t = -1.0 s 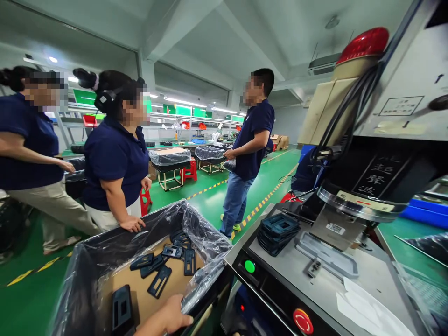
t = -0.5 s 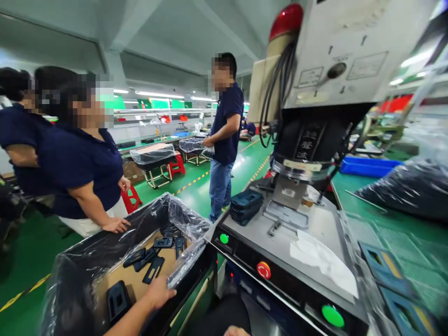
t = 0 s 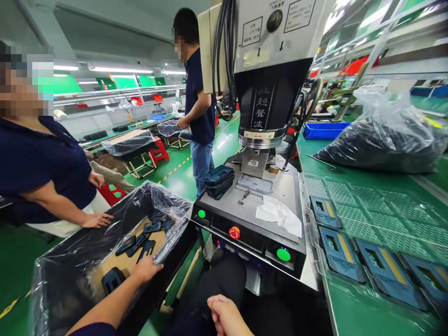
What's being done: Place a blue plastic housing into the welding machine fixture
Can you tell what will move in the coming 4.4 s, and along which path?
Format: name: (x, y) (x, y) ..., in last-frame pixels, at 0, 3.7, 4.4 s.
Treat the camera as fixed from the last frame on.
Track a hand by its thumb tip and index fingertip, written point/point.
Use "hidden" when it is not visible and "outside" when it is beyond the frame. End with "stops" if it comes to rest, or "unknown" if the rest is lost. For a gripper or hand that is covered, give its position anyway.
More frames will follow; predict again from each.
stack of blue plastic housings: (219, 181) (201, 283) (192, 306)
left hand: (161, 265)/(158, 264) (190, 329)/(193, 255) unknown
right hand: (209, 307)/(207, 304) (193, 317)/(215, 265) (186, 334)/(209, 280)

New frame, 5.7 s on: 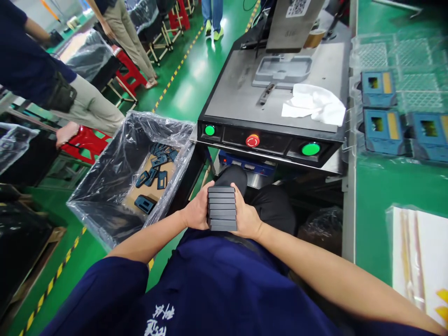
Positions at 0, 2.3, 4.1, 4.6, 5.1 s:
stack of blue plastic housings: (222, 208) (226, 90) hidden hidden (224, 86)
left hand: (218, 226)/(218, 193) (231, 57)/(226, 73) (185, 189)/(186, 183) (175, 189)/(175, 183) (178, 183)/(177, 174)
right hand: (220, 223)/(234, 189) (267, 57)/(259, 82) unknown

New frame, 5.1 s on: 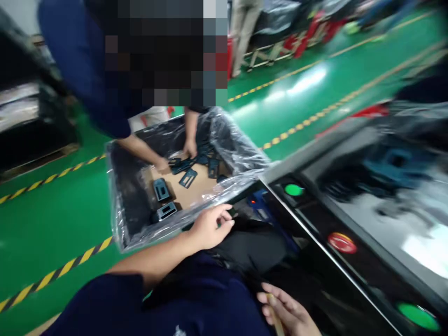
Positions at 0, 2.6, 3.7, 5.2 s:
blue plastic housing: hidden (262, 278) (298, 278) (304, 282)
yellow adhesive strip: (276, 315) (292, 285) (297, 279) (288, 277)
left hand: (233, 223)/(234, 209) (275, 251)/(266, 245) (285, 275)/(291, 256) (283, 251)/(293, 257)
right hand: (269, 296)/(262, 289) (318, 292)/(310, 291) (313, 305)/(313, 297) (299, 311)/(294, 298)

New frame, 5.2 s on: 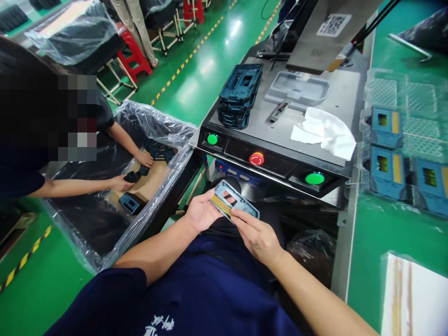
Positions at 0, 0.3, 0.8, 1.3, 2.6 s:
blue plastic housing: (234, 203) (236, 203) (232, 204) (233, 202) (302, 84)
yellow adhesive strip: (224, 206) (225, 207) (224, 206) (228, 206) (298, 87)
left hand: (216, 191)/(225, 191) (217, 191)/(227, 192) (217, 192)/(227, 194) (217, 192)/(226, 188) (224, 210)/(228, 192)
right hand: (239, 225)/(228, 218) (240, 224)/(231, 215) (235, 220)/(226, 215) (235, 221)/(239, 200) (301, 96)/(308, 85)

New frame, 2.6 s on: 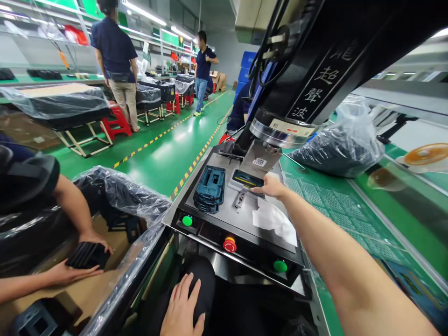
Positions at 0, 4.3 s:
left hand: (195, 313)/(199, 281) (221, 312)/(206, 267)
right hand: (250, 189)/(252, 181) (236, 319)/(231, 303)

